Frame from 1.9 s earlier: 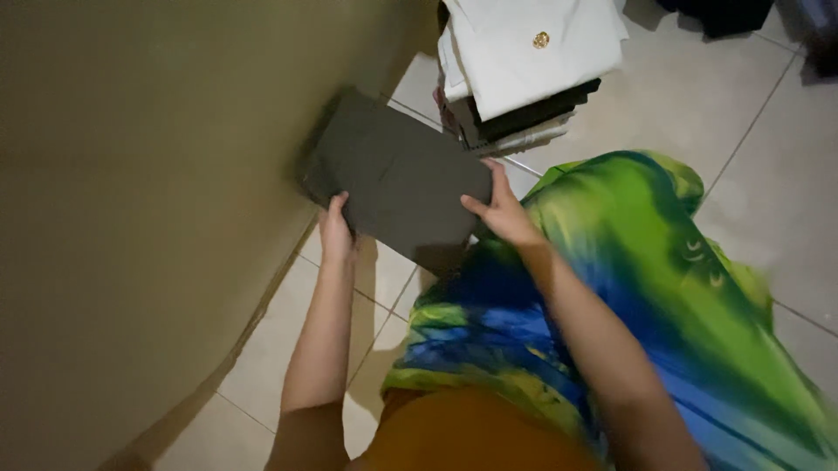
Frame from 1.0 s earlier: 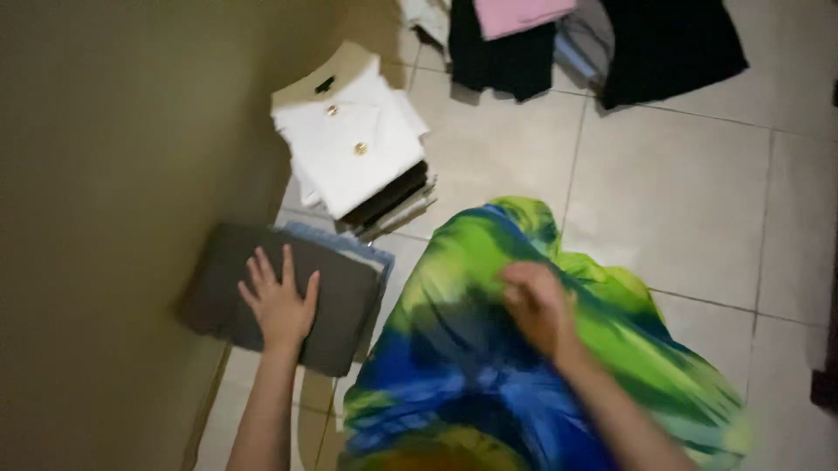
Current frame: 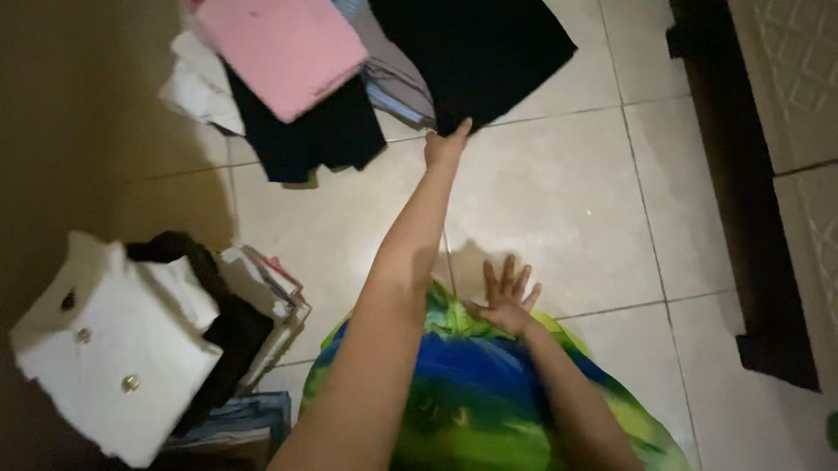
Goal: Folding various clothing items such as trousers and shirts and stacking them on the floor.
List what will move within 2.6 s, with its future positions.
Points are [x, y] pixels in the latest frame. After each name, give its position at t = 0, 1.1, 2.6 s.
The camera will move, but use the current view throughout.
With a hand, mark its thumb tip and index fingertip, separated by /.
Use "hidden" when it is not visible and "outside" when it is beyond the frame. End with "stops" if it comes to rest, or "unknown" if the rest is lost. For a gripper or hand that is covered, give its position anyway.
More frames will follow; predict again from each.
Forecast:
long black trousers: [478, 50] [537, 453] outside
left hand: [469, 119]/[443, 127] [466, 420]/[477, 382] [257, 464]/[258, 424]
right hand: [462, 307]/[490, 261] outside/[589, 414] outside

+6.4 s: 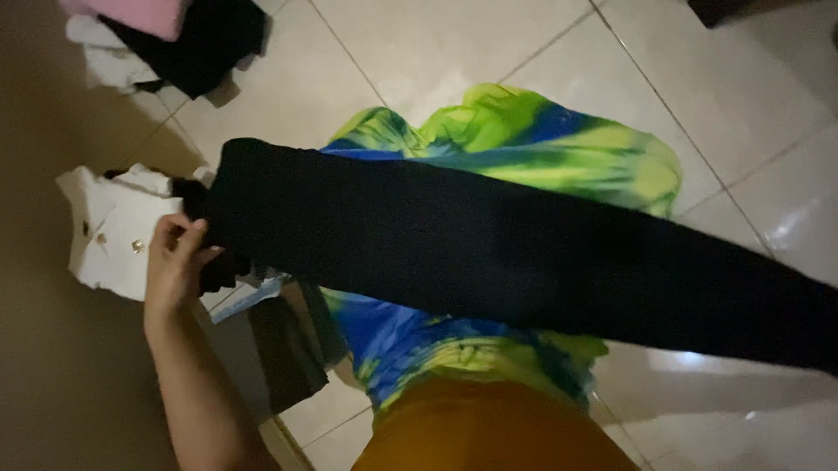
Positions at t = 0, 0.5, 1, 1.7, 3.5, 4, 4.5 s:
long black trousers: [498, 249] [492, 262] [488, 272] [512, 264] [572, 163] [565, 64] [532, 24]

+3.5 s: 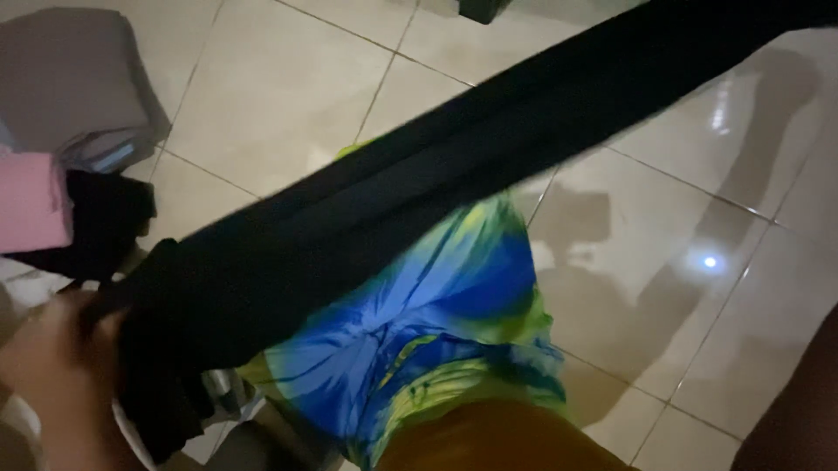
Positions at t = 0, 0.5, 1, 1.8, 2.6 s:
long black trousers: [432, 164] [369, 92] [349, 62] [360, 107] [362, 93]
left hand: [117, 312]/[92, 306] [42, 192]/[33, 170] [93, 151]/[100, 126] [200, 185]/[198, 175] [168, 157]/[171, 159]

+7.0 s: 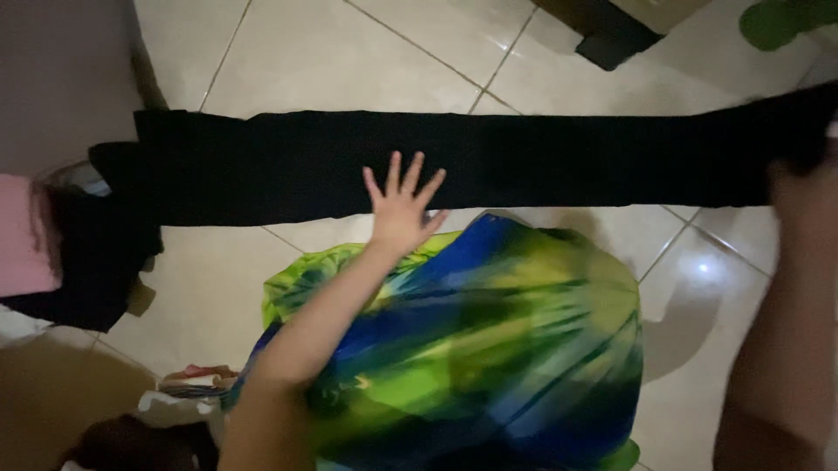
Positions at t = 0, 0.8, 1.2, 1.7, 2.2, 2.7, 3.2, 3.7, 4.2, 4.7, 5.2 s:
long black trousers: [458, 160] [371, 156] [354, 166] [305, 167] [311, 162] [409, 132] [408, 121] [400, 147] [386, 156] [391, 152] [403, 170]
left hand: [436, 210]/[430, 167] [457, 224]/[447, 159] [519, 211]/[488, 155] [449, 217]/[454, 208] [382, 206]/[378, 173] [273, 200]/[262, 202] [286, 172]/[273, 172] [264, 175]/[252, 165] [255, 184]/[252, 179] [173, 176]/[165, 174] [180, 178]/[152, 175]
right hand: [770, 173]/[788, 165] [584, 173]/[615, 157] [540, 138]/[570, 77] [414, 159]/[421, 130] [475, 164]/[492, 151] [550, 60]/[575, 11] [489, 61]/outside [559, 125]/[585, 81] [474, 155]/[464, 154] [704, 166]/[681, 142] [574, 192]/[556, 162]

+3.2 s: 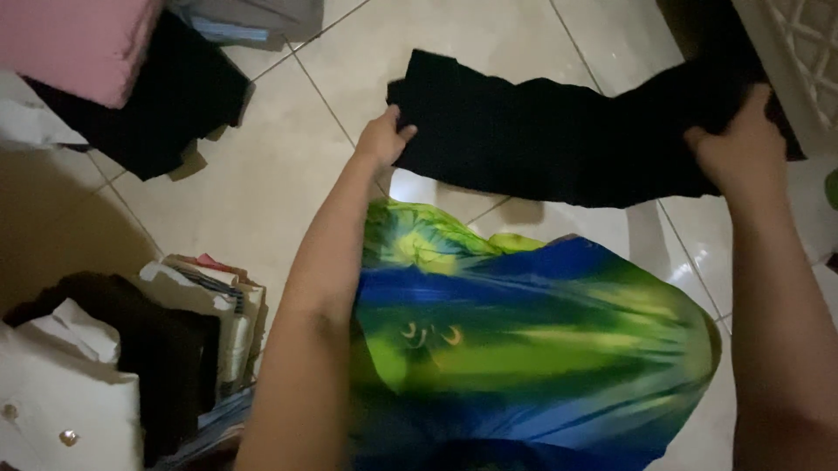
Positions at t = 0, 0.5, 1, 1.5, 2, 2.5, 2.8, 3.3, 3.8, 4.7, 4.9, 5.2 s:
long black trousers: [570, 141] [535, 159] [526, 161] [547, 161] [529, 180] [625, 220] [601, 209] [603, 209] [594, 209] [611, 201] stops
left hand: [409, 124]/[394, 117] [392, 116]/[382, 100] [384, 121]/[379, 114] [320, 71]/[305, 64] [315, 76]/[289, 57] [480, 171]/[476, 118] [503, 178]/[503, 126] [485, 126]/[491, 91] [424, 92]/[419, 69] [532, 135]/[513, 67] [523, 130]/[510, 68] [587, 197]/[585, 170]
right hand: [689, 132]/[745, 90] [680, 211]/[725, 186] [611, 201]/[597, 195] [799, 306]/[785, 277] [660, 274]/[665, 242] outside [828, 394]/[807, 361] [745, 346]/[804, 365] [750, 312]/[763, 313] [790, 311]/[807, 324] [791, 305]/[837, 319] [762, 349]/[760, 360]

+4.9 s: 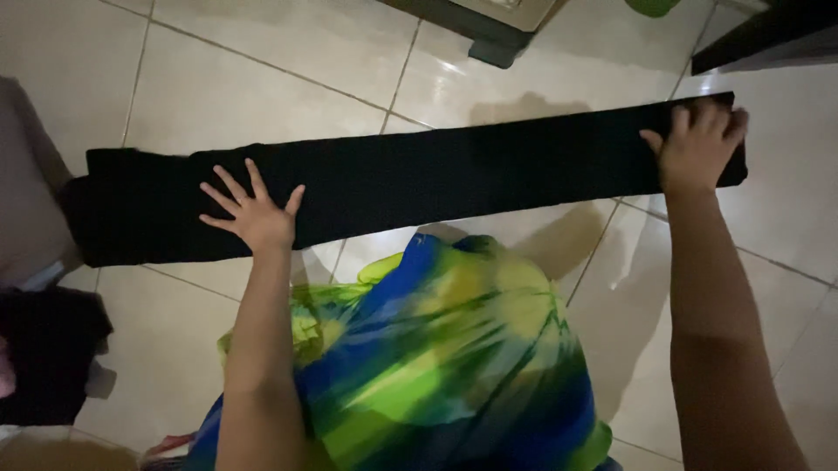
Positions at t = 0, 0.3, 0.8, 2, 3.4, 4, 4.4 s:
long black trousers: [412, 178] [418, 178] [408, 180] [319, 185] [264, 218] [273, 223] [289, 208]
left hand: [303, 188]/[246, 159] [391, 196]/[374, 176] [479, 203]/[513, 171] [413, 159]/[406, 136] [428, 212]/[416, 193] [307, 248]/[272, 232] [323, 230]/[278, 203]
right hand: [644, 129]/[689, 110] [645, 190]/[659, 195] [664, 158]/[641, 149] [493, 206]/[495, 156] [293, 240]/[276, 177] [403, 204]/[430, 193] [408, 181]/[406, 152]

